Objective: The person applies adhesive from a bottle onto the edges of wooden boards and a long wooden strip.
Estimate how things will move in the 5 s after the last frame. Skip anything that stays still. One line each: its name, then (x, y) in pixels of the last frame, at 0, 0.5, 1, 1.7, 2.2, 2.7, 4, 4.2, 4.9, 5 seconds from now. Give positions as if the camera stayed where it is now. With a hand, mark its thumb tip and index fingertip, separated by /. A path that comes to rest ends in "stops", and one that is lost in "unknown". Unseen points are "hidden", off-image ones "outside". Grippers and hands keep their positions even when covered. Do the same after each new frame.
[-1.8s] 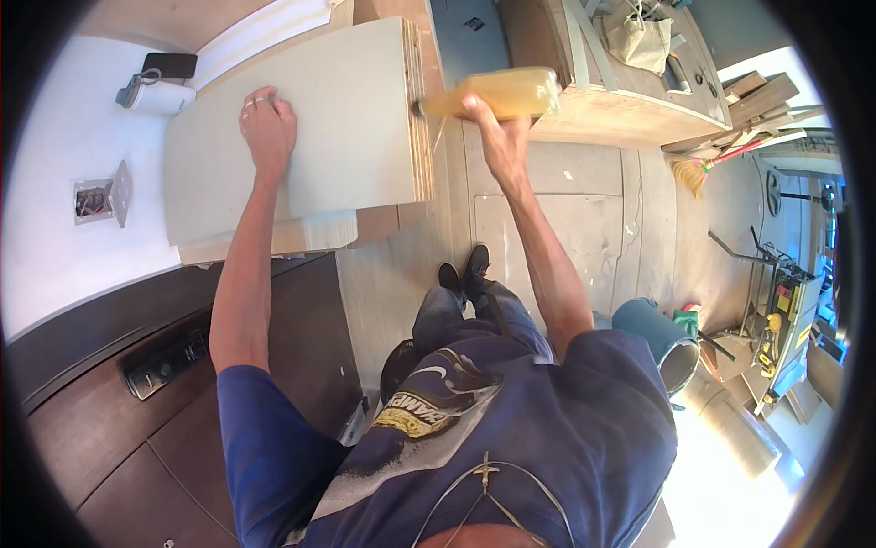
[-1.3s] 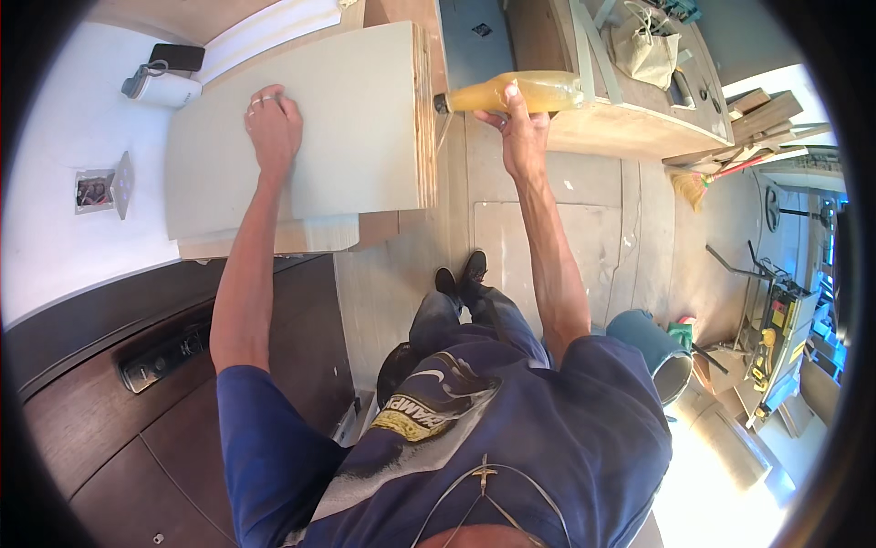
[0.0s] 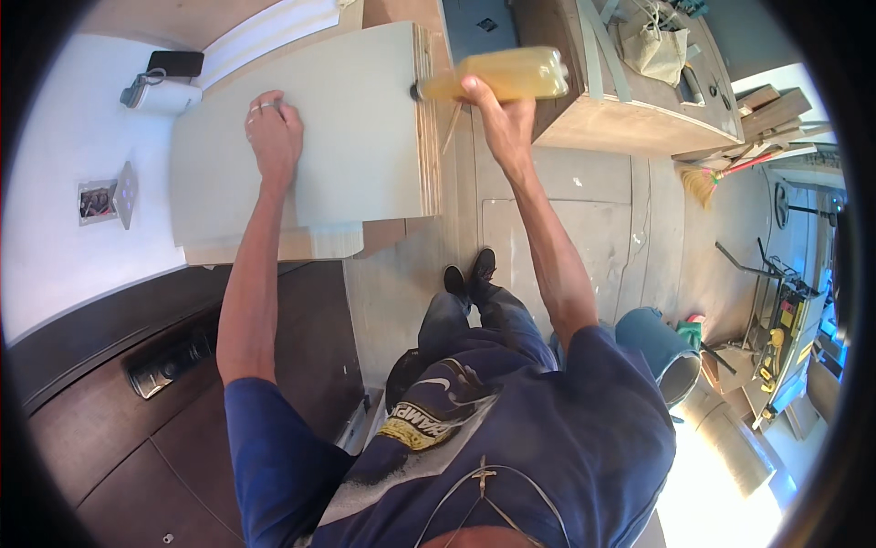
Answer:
plastic bottle of yellow glue: (498, 77) (497, 44) (507, 46) (498, 50) (490, 16) (482, 4) (502, 12) (493, 10) (497, 39) (500, 18)
right hand: (467, 77)/(469, 69) (472, 48)/(474, 44) (503, 39)/(493, 38) (468, 48)/(470, 41) (462, 15)/(463, 11) (457, 0)/outside (477, 7)/(479, 4) (476, 7)/(478, 4) (474, 30)/(479, 25) (473, 19)/(478, 15)

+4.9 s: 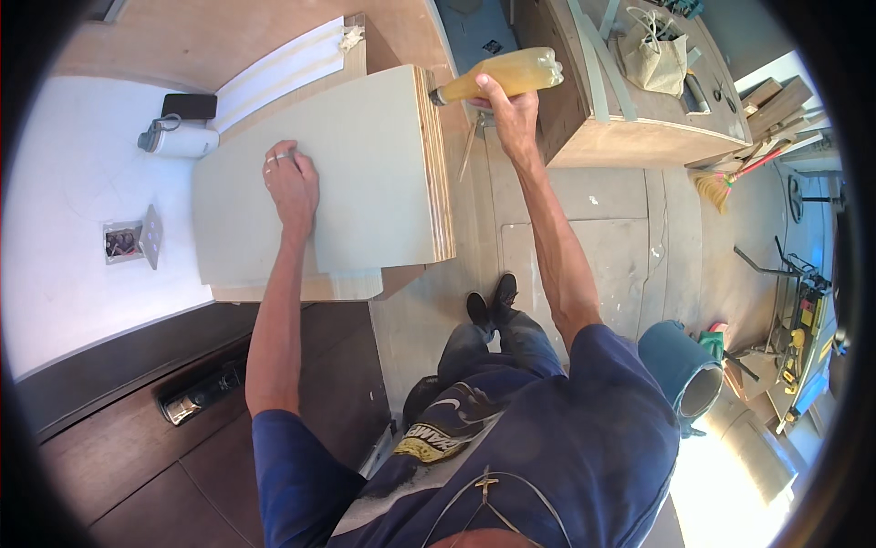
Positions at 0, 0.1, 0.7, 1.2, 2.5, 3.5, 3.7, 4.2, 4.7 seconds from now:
plastic bottle of yellow glue: (501, 75) (502, 52) (599, 255) (680, 257) (744, 137) (794, 161) (781, 146) (780, 146) (774, 144)
long pale wooden strip with a printed mark: hidden hidden hidden hidden (587, 61) (720, 152) (723, 150) (736, 146) (737, 145)
left hand: (296, 156)/(293, 145) (300, 152)/(296, 141) (300, 150)/(295, 140) (282, 142)/(279, 131) (591, 86)/(589, 83) (708, 164)/(702, 168) (712, 163)/(705, 166) (722, 157)/(718, 159) (725, 157)/(721, 159)
right hand: (478, 68)/(483, 61) (476, 56)/(481, 50) (608, 253)/(599, 242) (696, 265)/(684, 250) (755, 138)/(744, 131) (796, 157)/(791, 152) (781, 142)/(778, 138) (780, 141)/(778, 138) (773, 140)/(770, 136)

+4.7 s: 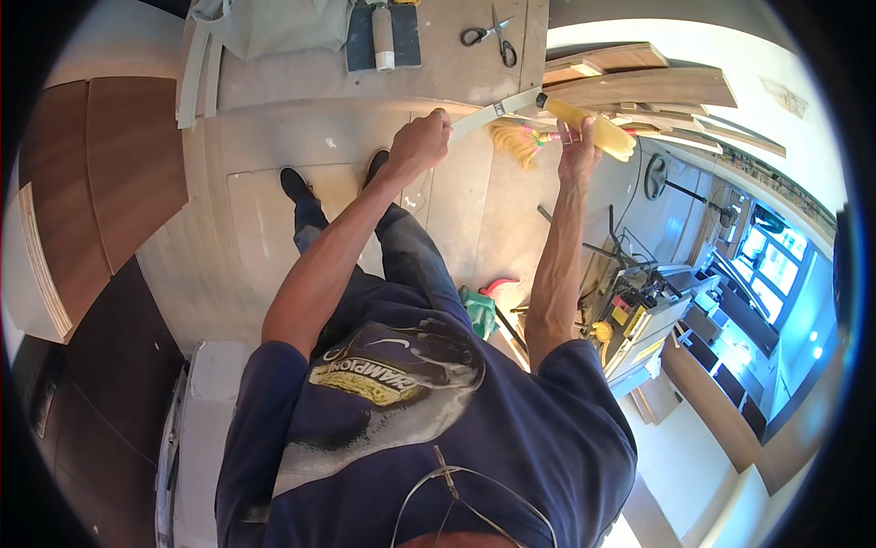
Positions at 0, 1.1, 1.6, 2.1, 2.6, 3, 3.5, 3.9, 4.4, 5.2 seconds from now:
plastic bottle of yellow glue: (589, 126) (578, 96) (579, 112) (585, 117) (570, 109) (575, 103) (579, 113) (599, 125) (572, 115) (568, 117)
long pale wooden strip with a printed mark: (489, 114) (489, 114) (489, 117) (501, 112) (499, 112) (501, 113) (501, 111) (507, 108) stops
left hand: (447, 130)/(444, 132) (445, 133)/(439, 134) (444, 137)/(439, 137) (455, 129)/(450, 130) (456, 129)/(451, 129) (458, 130)/(452, 130) (458, 131)/(452, 131) (464, 130)/(458, 130) (467, 127)/(461, 127) (472, 127)/(467, 128)
right hand: (588, 120)/(590, 113) (556, 92)/(563, 90) (560, 102)/(567, 101) (567, 109)/(572, 105) (549, 102)/(559, 99) (551, 98)/(557, 98) (564, 104)/(571, 104) (579, 111)/(587, 110) (551, 107)/(558, 104) (554, 108)/(560, 104)

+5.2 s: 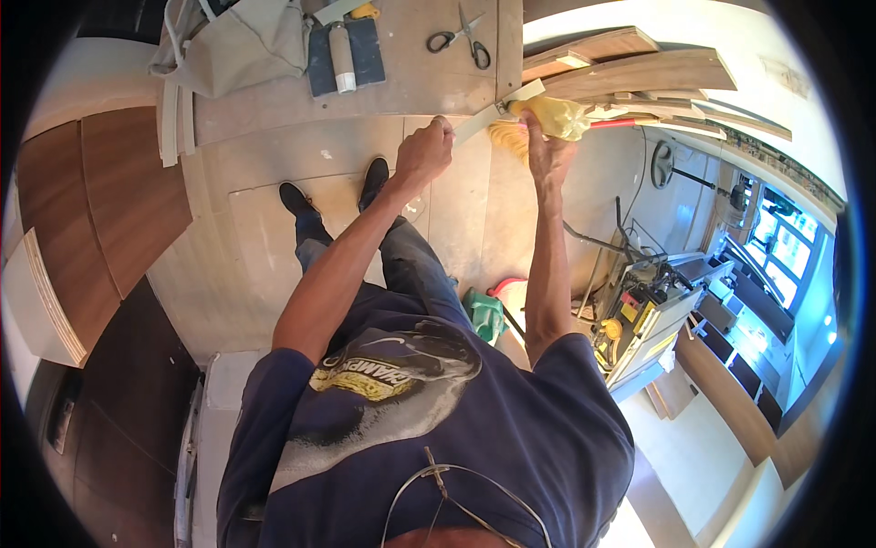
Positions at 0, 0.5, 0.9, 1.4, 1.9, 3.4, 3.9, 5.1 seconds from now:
plastic bottle of yellow glue: (550, 116) (565, 101) (550, 108) (582, 121) (548, 108) (562, 116) (541, 118) (559, 108)
long pale wooden strip with a printed mark: (493, 111) (494, 114) (488, 117) (513, 97) (507, 100) (509, 98) stops
left hand: (451, 136)/(447, 137) (453, 136)/(448, 138) (442, 154)/(437, 153) (463, 134)/(461, 137) stops
right hand: (534, 108)/(541, 104) (531, 100)/(542, 95) (523, 108)/(532, 101) (562, 112)/(569, 106) (526, 109)/(531, 101) (536, 110)/(542, 105) (524, 109)/(532, 102) (535, 105)/(540, 100)

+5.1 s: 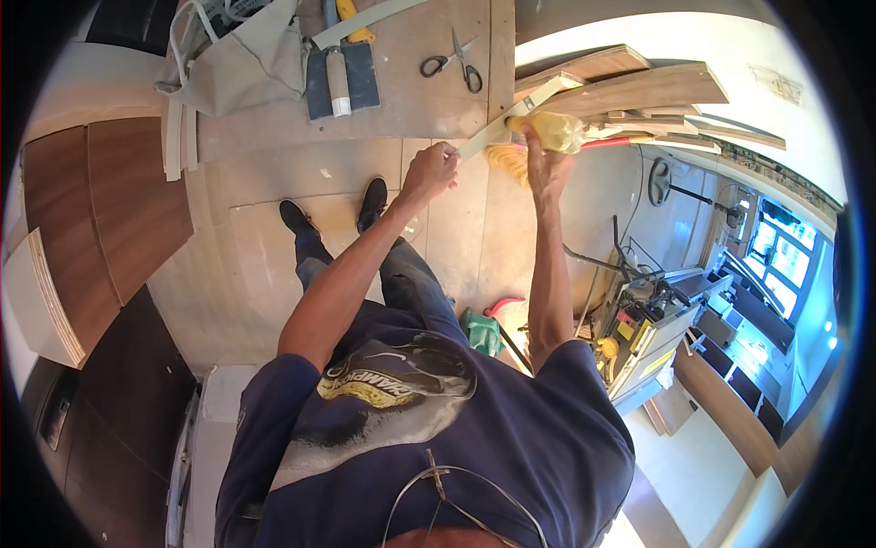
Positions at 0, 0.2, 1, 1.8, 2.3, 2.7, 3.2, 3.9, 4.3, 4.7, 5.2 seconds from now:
plastic bottle of yellow glue: (549, 130) (565, 126) (534, 141) (527, 140) (532, 134) (534, 145) (538, 145) (529, 146) (543, 138) (577, 157) (638, 209)
long pale wooden strip with a printed mark: (506, 121) (504, 123) (512, 113) (509, 113) (511, 114) (510, 115) (517, 108) (518, 108) (516, 108) (510, 123) (439, 126)
left hand: (457, 158)/(456, 159) (452, 162)/(452, 161) (466, 154)/(464, 156) (463, 154)/(461, 156) (465, 154)/(463, 157) (458, 158)/(459, 156) (473, 151)/(473, 156) (470, 150)/(472, 155) (467, 149)/(470, 153) (459, 153)/(463, 155) (418, 47)/(415, 51)
right hand: (525, 127)/(531, 123) (544, 122)/(551, 118) (512, 139)/(520, 130) (509, 137)/(515, 129) (506, 134)/(512, 127) (516, 138)/(525, 130) (514, 142)/(522, 134) (504, 146)/(514, 136) (518, 136)/(524, 131) (559, 150)/(569, 142) (640, 209)/(642, 191)

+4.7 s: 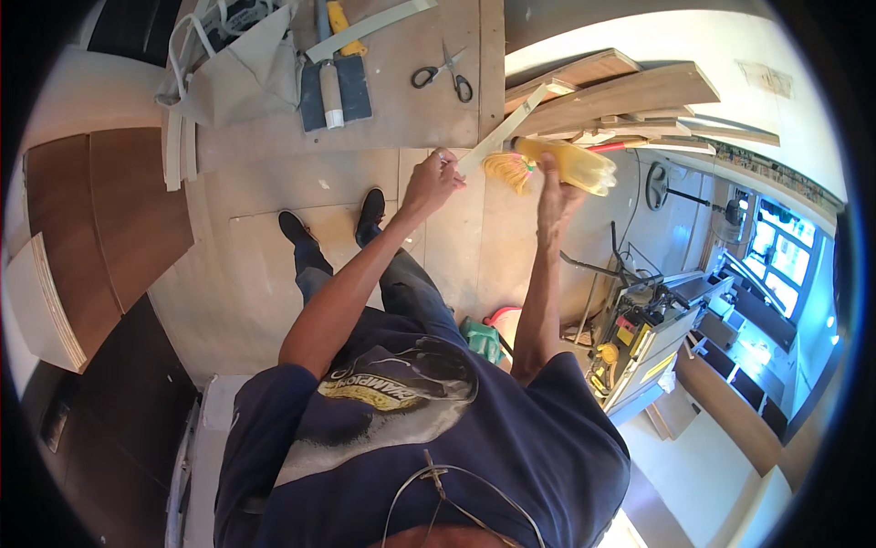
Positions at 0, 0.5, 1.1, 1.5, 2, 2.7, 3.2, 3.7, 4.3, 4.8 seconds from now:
plastic bottle of yellow glue: (567, 163) (629, 213) (595, 208) (573, 158) (570, 169) (577, 157) (556, 129) (529, 125) (522, 126) (542, 112)
long pale wooden strip with a printed mark: (501, 132) (431, 136) (436, 111) (425, 115) (425, 114) (454, 165) stops
left hand: (452, 162)/(456, 165) (409, 59)/(407, 63) (480, 41)/(481, 31) (369, 157)/(384, 167) (392, 152)/(405, 155) (415, 195)/(422, 196) (418, 203)/(424, 205) stops
right hand: (549, 157)/(559, 148) (630, 212)/(632, 195) (597, 205)/(600, 189) (594, 168)/(579, 148) (589, 177)/(574, 156) (580, 152)/(574, 144) (538, 122)/(540, 118) (507, 122)/(516, 118) (502, 123)/(511, 115) (519, 112)/(525, 108)

